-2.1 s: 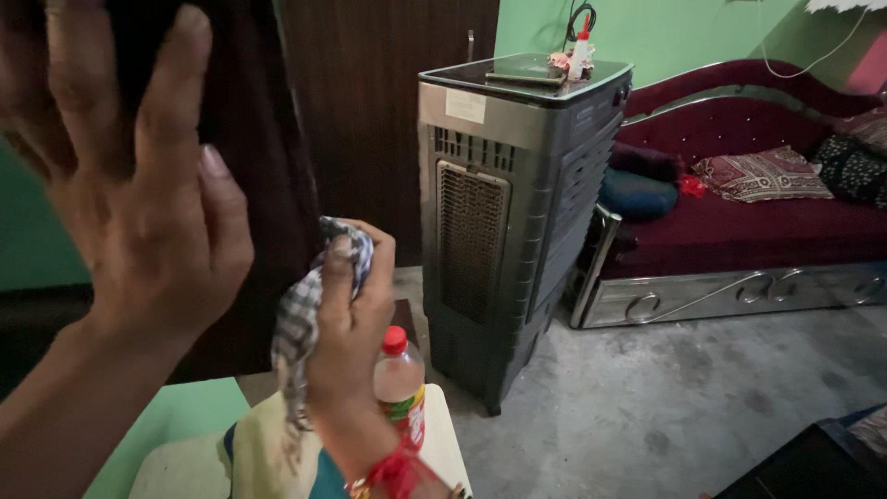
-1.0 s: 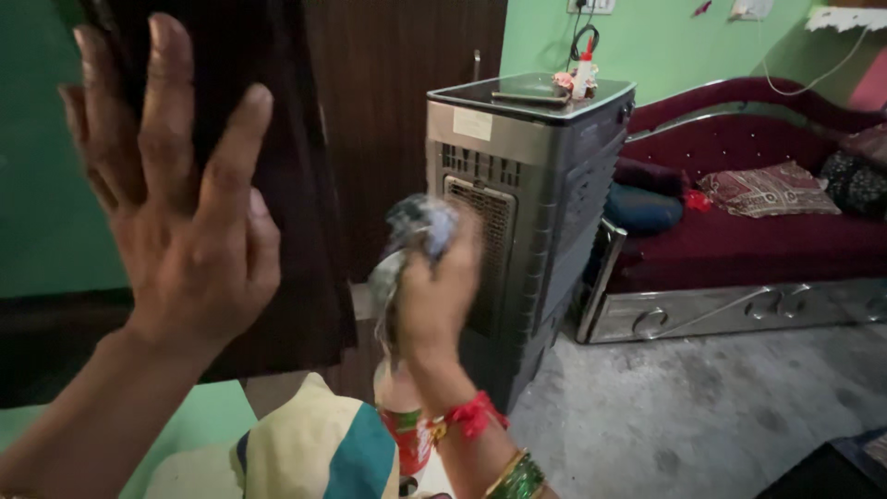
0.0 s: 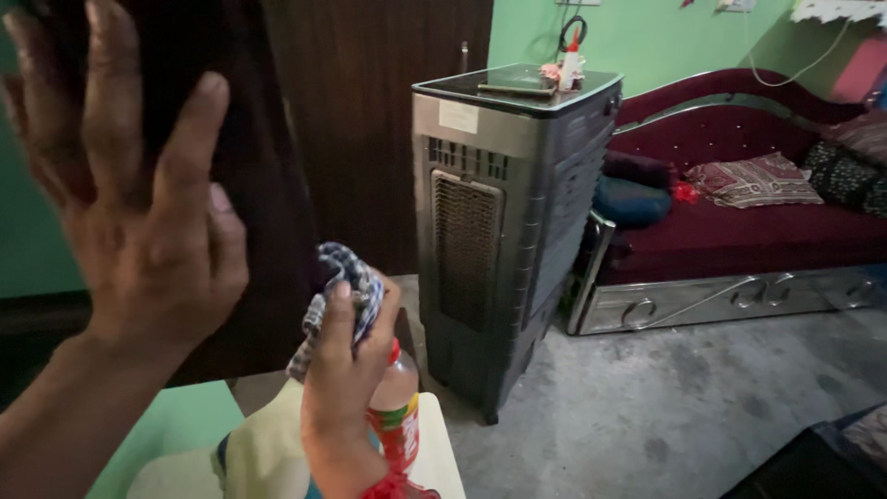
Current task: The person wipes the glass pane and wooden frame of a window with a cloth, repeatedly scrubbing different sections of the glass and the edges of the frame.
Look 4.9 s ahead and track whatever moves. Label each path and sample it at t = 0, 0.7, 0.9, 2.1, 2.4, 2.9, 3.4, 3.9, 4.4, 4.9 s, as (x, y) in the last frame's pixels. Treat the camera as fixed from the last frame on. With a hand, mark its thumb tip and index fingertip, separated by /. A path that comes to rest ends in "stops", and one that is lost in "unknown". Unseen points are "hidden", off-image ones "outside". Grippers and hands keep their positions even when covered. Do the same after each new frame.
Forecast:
blue and white checkered cloth: (340, 298) (339, 288) (333, 306) (326, 190) (294, 43) (272, 69) outside outside outside outside
left hand: (206, 183)/(212, 97) (214, 179)/(220, 85) (202, 190)/(211, 102) (222, 178)/(225, 93) (206, 171)/(220, 83) (145, 78)/outside (181, 94)/outside (238, 68)/outside (183, 70)/outside (269, 99)/outside
right hand: (345, 286)/(343, 274) (342, 282)/(347, 262) (340, 286)/(342, 267) (319, 174)/(330, 150) (294, 35)/(295, 37) (272, 95)/(300, 17) outside outside outside outside

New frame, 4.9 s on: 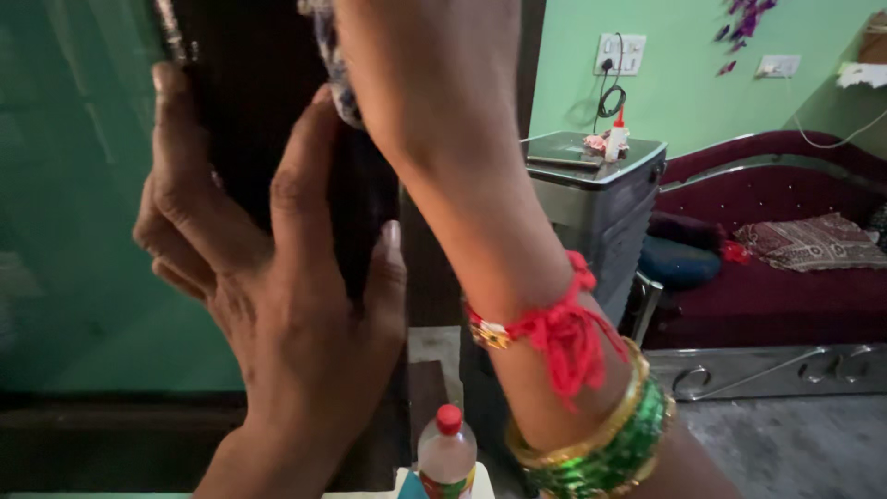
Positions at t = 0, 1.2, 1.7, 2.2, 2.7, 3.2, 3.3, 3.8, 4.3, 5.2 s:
blue and white checkered cloth: (330, 55) (322, 91) (368, 110) (327, 62) (363, 113) (354, 79) (335, 117) (294, 133) (378, 114) (351, 85)
left hand: (376, 226)/(316, 106) (371, 251)/(208, 109) (360, 267)/(217, 129) (344, 262)/(207, 137) (386, 267)/(232, 138) (365, 262)/(222, 167) (367, 267)/(233, 172) (379, 263)/(253, 167) (380, 279)/(255, 187) (369, 276)/(246, 165)
right hand: outside/(370, 9) outside/(363, 39) (284, 53)/(321, 86) outside (297, 74)/(333, 86) (312, 139)/(345, 140) (310, 182)/(344, 180) (204, 0)/outside (275, 139)/(308, 118) (283, 111)/(310, 80)

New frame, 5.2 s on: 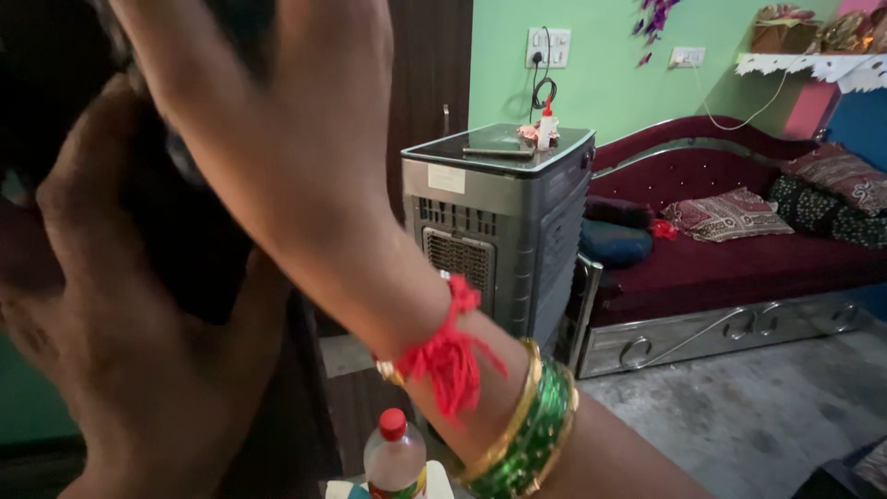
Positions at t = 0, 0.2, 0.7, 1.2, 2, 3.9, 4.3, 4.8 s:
blue and white checkered cloth: (222, 42) (177, 89) (258, 74) (294, 160) (287, 154) (149, 17) (259, 33) (306, 37)
left hand: (278, 249)/(114, 129) (268, 255)/(126, 134) (247, 246)/(167, 123) (292, 274)/(223, 140) (266, 262)/(211, 126) (283, 244)/(166, 90) (337, 227)/(127, 57) (282, 216)/(184, 59)
right hand: (146, 68)/(174, 36) (155, 59)/(181, 24) (233, 108)/(261, 70) (273, 164)/(299, 124) (260, 145)/(287, 112) outside (266, 77)/(293, 9) outside

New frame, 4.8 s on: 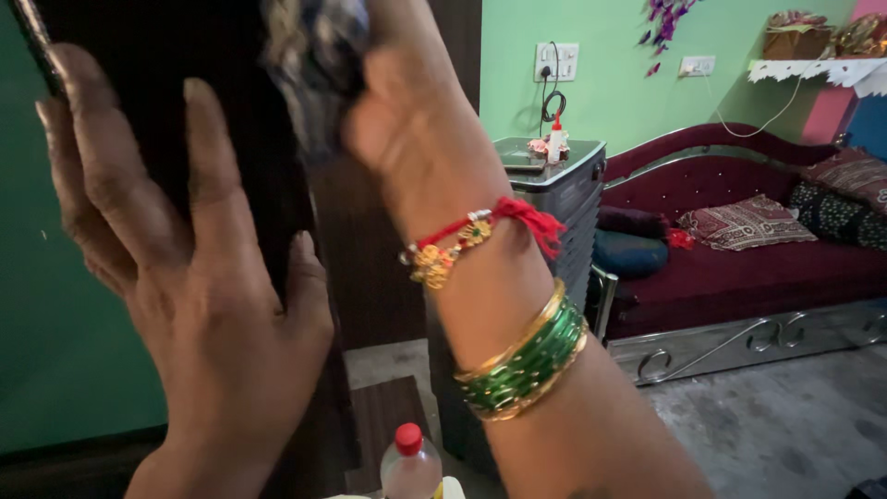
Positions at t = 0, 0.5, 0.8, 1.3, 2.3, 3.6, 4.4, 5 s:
blue and white checkered cloth: (316, 67) (302, 89) (315, 201) (328, 191) (348, 353) (345, 318) (332, 236) (337, 279)
left hand: (292, 240)/(199, 98) (287, 245)/(188, 117) (273, 264)/(218, 110) (276, 262)/(289, 180) (284, 264)/(295, 201) (300, 329)/(208, 225) (313, 349)/(253, 244) (318, 352)/(261, 247)
right hand: outside outside (287, 118)/(247, 158) (300, 71)/(242, 103) (277, 201)/(234, 232) (291, 197)/(240, 210) (321, 128)/(260, 163) (337, 170)/(287, 195)

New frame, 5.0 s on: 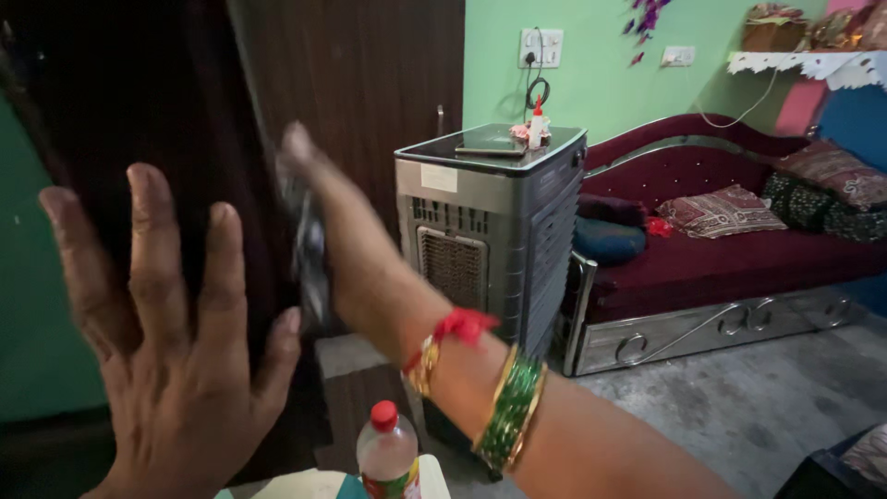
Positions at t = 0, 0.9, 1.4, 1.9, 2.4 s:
blue and white checkered cloth: (305, 249) (295, 173) (261, 105) (206, 102) (218, 145)
left hand: (285, 320)/(221, 210) (252, 310)/(229, 230) (222, 311)/(179, 219) (166, 289)/(85, 210) (166, 279)/(87, 201)
right hand: (302, 139)/(253, 166) (277, 143)/(276, 126) (239, 123)/(258, 83) (159, 129)/(184, 66) (183, 155)/(208, 110)

